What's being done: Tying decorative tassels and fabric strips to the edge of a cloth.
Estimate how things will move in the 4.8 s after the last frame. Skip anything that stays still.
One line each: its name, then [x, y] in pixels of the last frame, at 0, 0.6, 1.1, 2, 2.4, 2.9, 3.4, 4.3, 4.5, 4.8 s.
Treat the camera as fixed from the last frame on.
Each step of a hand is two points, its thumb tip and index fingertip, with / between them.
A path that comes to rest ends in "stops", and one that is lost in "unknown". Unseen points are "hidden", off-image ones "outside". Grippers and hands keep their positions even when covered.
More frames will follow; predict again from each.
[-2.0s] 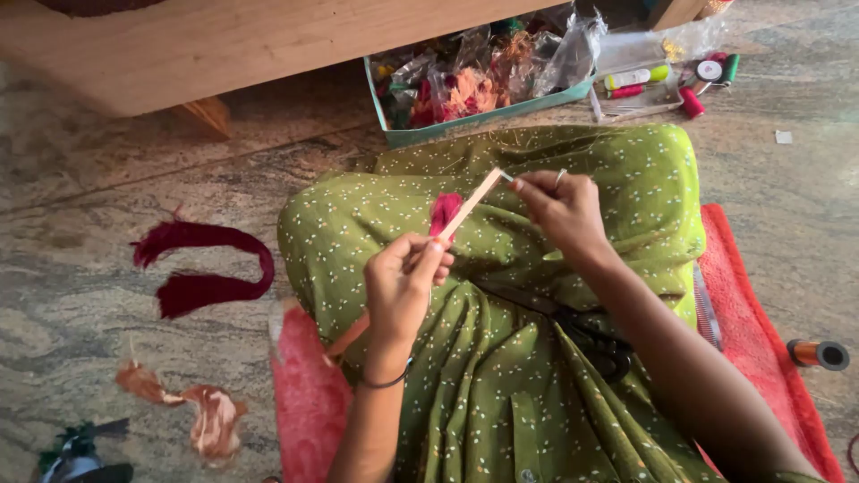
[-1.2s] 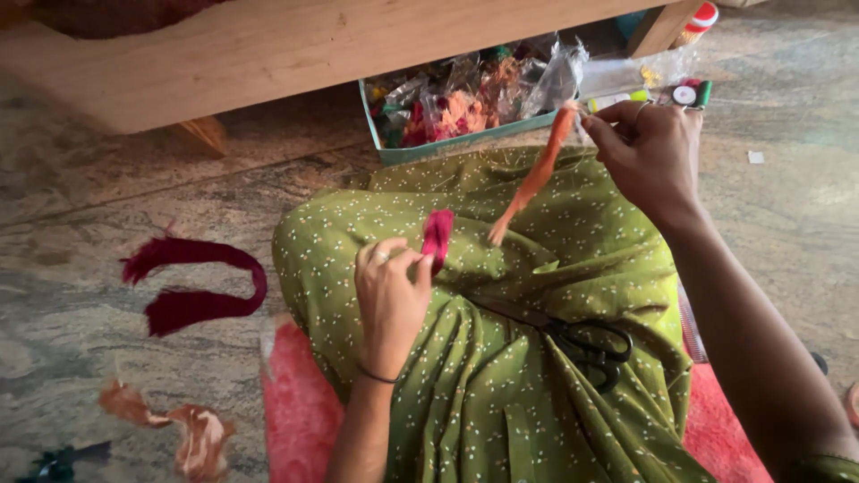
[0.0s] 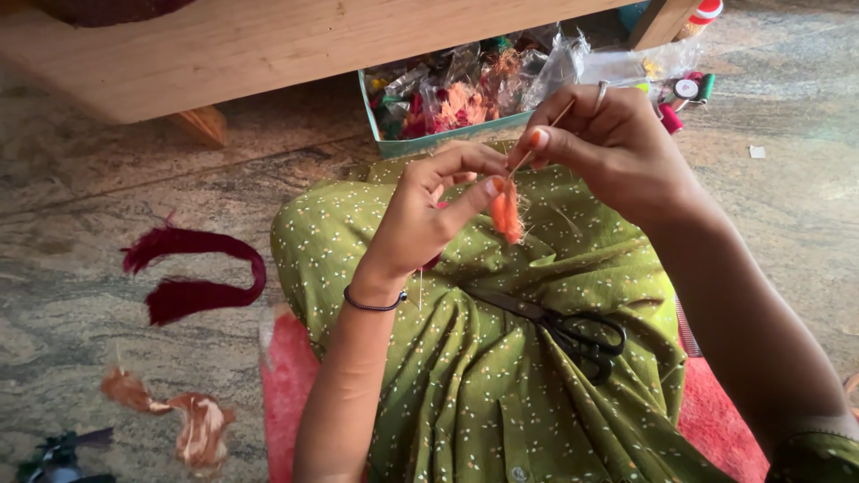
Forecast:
peach silk thread bundle: [505, 208] [502, 210] [512, 200] [455, 174] [412, 242] [454, 246] [484, 230] [488, 192] [488, 188] [476, 189]
long metal needle: [540, 140] [526, 153] [518, 148] [592, 157] [572, 162] [517, 168] [518, 167] [541, 151] [532, 148] [518, 157]
left hand: [498, 186]/[505, 177] [498, 185]/[502, 190] [489, 169]/[493, 163] [360, 165]/[367, 169] [265, 278]/[272, 283] [402, 205]/[401, 179] [500, 212]/[507, 177] [488, 170]/[480, 173] [488, 160]/[480, 169] [485, 152]/[478, 156]
right hand: [535, 138]/[526, 144] [536, 128]/[523, 137] [520, 126]/[514, 124] [592, 132]/[586, 142] [570, 138]/[568, 148] [521, 144]/[525, 151] [524, 141]/[533, 151] [550, 130]/[559, 148] [542, 126]/[545, 146] [531, 134]/[532, 147]

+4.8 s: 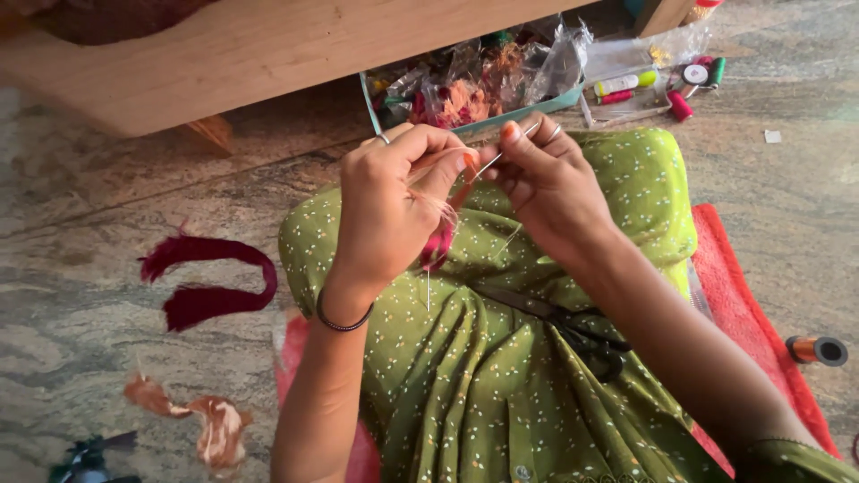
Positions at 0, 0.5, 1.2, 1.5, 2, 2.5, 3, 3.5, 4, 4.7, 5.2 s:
peach silk thread bundle: [462, 185] [453, 190] [523, 162] [566, 81] [585, 207] [601, 176] [589, 171] [586, 185] [582, 198] [551, 209] [568, 183]
long metal needle: [505, 150] [475, 179] [564, 136] [662, 28] [623, 203] [595, 211] [583, 212] [574, 220] [633, 176] [612, 181] [596, 181]
left hand: [463, 148]/[458, 152] [447, 140]/[444, 140] [353, 165]/[362, 165] [410, 153]/[418, 153] [447, 214]/[452, 210] [595, 188]/[595, 203] [561, 178]/[567, 204] [553, 214]/[556, 220] [530, 237]/[534, 246] [390, 218]/[386, 212] [573, 166]/[582, 179]
right hand: [516, 127]/[517, 139] [479, 156]/[481, 170] [569, 117]/[574, 126] [681, 13]/[686, 23] [631, 210]/[634, 203] [606, 222]/[608, 213] [596, 219]/[598, 213] [583, 227]/[586, 224] [638, 183]/[647, 187] [620, 187]/[624, 186] [600, 188]/[606, 183]

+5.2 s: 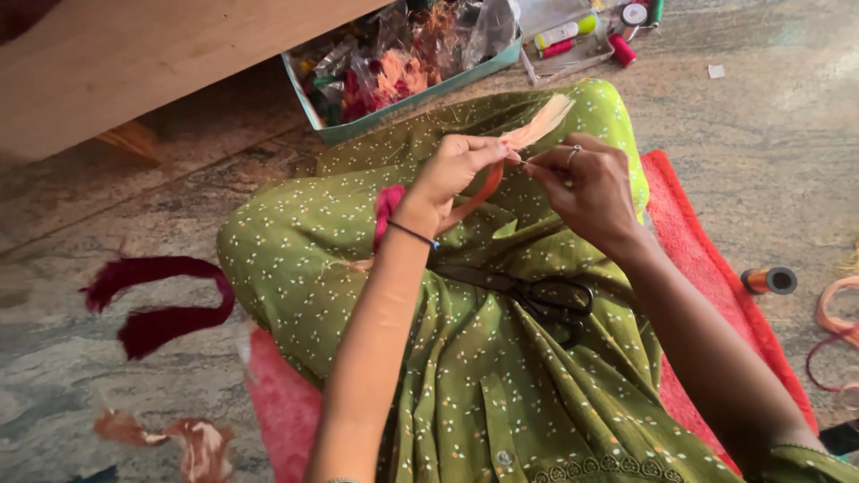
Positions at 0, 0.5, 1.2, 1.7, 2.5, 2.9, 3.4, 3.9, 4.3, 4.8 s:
peach silk thread bundle: [499, 168] [462, 164] [489, 63] [489, 55] [485, 58] [515, 80] [458, 120] [470, 105] [577, 32] [652, 109]
long metal needle: [525, 162] [459, 228] outside outside outside outside [439, 20] [465, 20] outside hidden
brown hair comb: [657, 257] [657, 257] [657, 257] [657, 257] [657, 257] [657, 257] [657, 257] [657, 257] [640, 258] [708, 219]
left hand: [504, 148]/[515, 160] [484, 106]/[495, 116] outside outside [490, 1]/outside outside [431, 44]/[447, 36] [472, 41]/[486, 38] outside [602, 149]/[617, 150]
right hand: [529, 170]/[536, 164] [477, 232]/[473, 225] outside outside outside outside [528, 326]/[516, 281] [582, 305]/[572, 294] [620, 244]/[642, 227] [704, 206]/[719, 196]

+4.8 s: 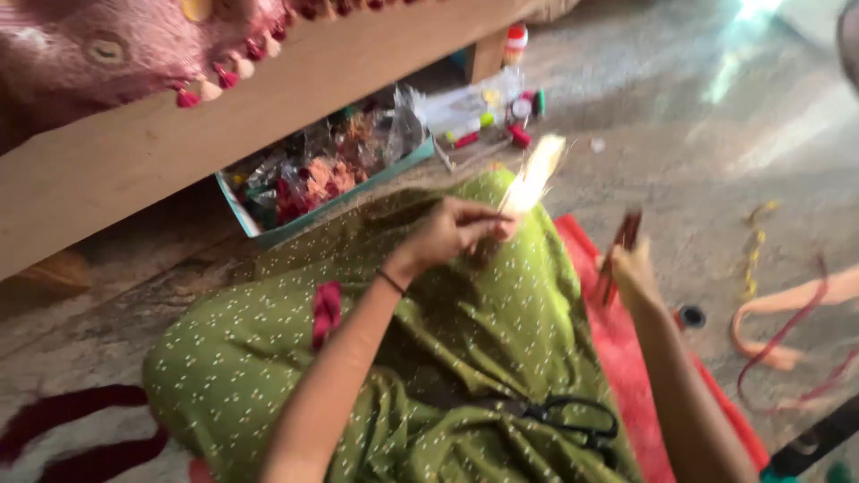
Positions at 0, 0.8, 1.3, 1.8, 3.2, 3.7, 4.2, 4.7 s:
peach silk thread bundle: [529, 185] [498, 226] [481, 237] [474, 246] [466, 243] [463, 248] [457, 244] [480, 224]
long metal needle: hidden hidden hidden [414, 264] [388, 270] [389, 277] [385, 276] [424, 211]
brown hair comb: [619, 258] [549, 167] [520, 193] hidden [440, 285] [535, 195] [510, 214] [619, 214]
left hand: [497, 223]/[510, 221] [455, 272]/[466, 264] [437, 280]/[449, 274] [413, 278]/[423, 271] [393, 283]/[389, 261] [392, 287]/[390, 271] [387, 289]/[386, 275] [432, 239]/[445, 232]
right hand: [611, 248]/[621, 236] [556, 181]/[561, 185] [526, 207]/[528, 202] [530, 211]/[538, 211] [486, 302]/[464, 275] [546, 231]/[543, 212] [526, 244]/[523, 227] [620, 213]/[614, 213]

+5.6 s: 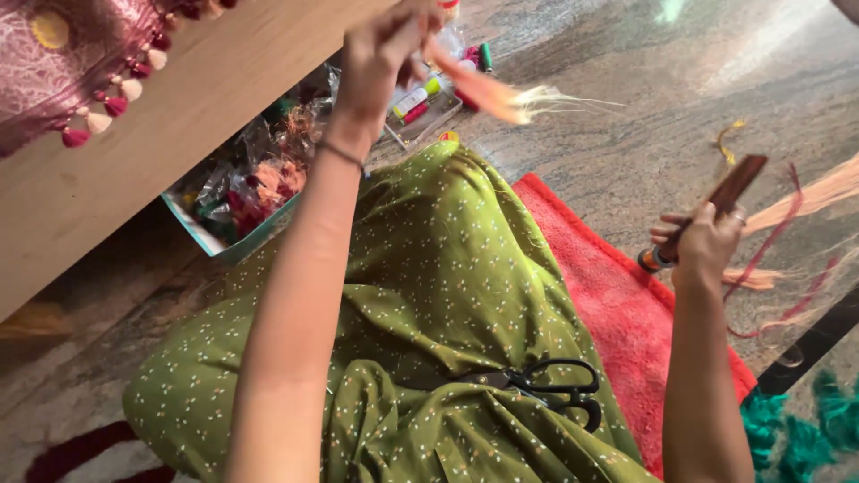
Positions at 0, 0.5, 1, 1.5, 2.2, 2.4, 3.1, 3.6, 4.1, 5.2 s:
peach silk thread bundle: [476, 85] [442, 185] [435, 208] [427, 214] [421, 216] stops
long metal needle: [396, 211] [413, 213] hidden hidden [369, 255] [366, 250] [364, 258] [365, 260] [369, 267] [373, 275]
brown hair comb: [715, 204] [474, 235] [431, 247] [445, 225] [493, 156] [491, 157] [482, 160] [475, 163] [533, 237] [533, 237]
black scissors: [517, 381] [517, 381] [517, 381] [517, 381] [517, 381] [517, 381] [517, 381] [517, 381] [517, 381] [544, 295]
left hand: [419, 20]/[428, 42] [421, 231]/[434, 226] [391, 258]/[399, 244] [376, 267]/[377, 251] [369, 266]/[367, 252] [367, 261]/[366, 249] [367, 267]/[363, 254] [368, 270]/[363, 258] [371, 276]/[368, 265] [374, 276]/[371, 264]
right hand: [712, 202]/[712, 202] [503, 246]/[498, 234] [476, 246]/[470, 237] [491, 219]/[488, 213] [518, 179]/[519, 179] [466, 242]/[447, 225] [471, 227]/[459, 209] [510, 179]/[506, 167] [515, 281]/[511, 268] [557, 331]/[571, 336]

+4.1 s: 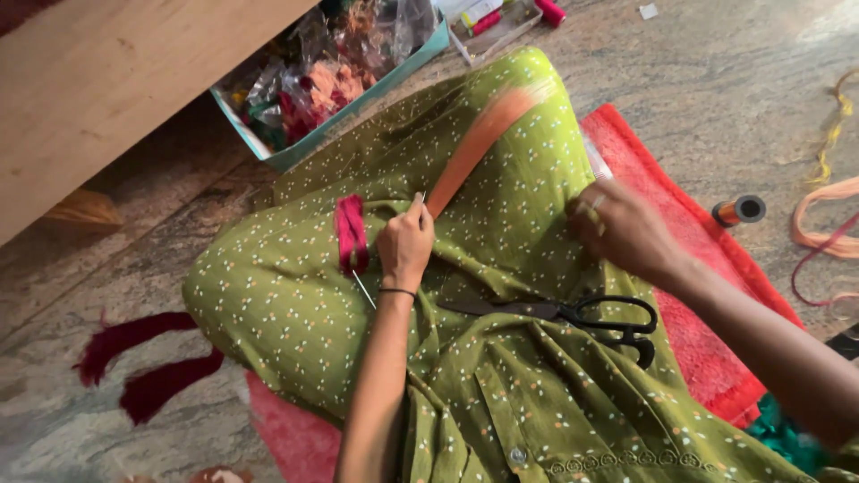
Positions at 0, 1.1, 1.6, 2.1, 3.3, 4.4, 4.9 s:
peach silk thread bundle: [475, 145] [476, 150] [472, 151] [469, 151] [463, 153] [405, 201] [405, 196]
long metal needle: [421, 200] [425, 208] [420, 208] [422, 208] hidden [321, 192] [324, 200]
black scissors: [564, 311] [609, 246] [601, 202] [581, 175] [584, 149] [546, 300] [546, 300]
left hand: [423, 209]/[420, 197] [426, 209]/[424, 196] [424, 210]/[421, 196] [423, 212]/[420, 197] [420, 211]/[417, 197] [325, 199]/[320, 186] [327, 205]/[323, 192]
right hand: [581, 228]/[578, 214] [623, 284]/[634, 291] [623, 229]/[634, 253] [602, 191]/[612, 227] [601, 168]/[640, 186] [479, 122]/[489, 64] [531, 155]/[516, 110]

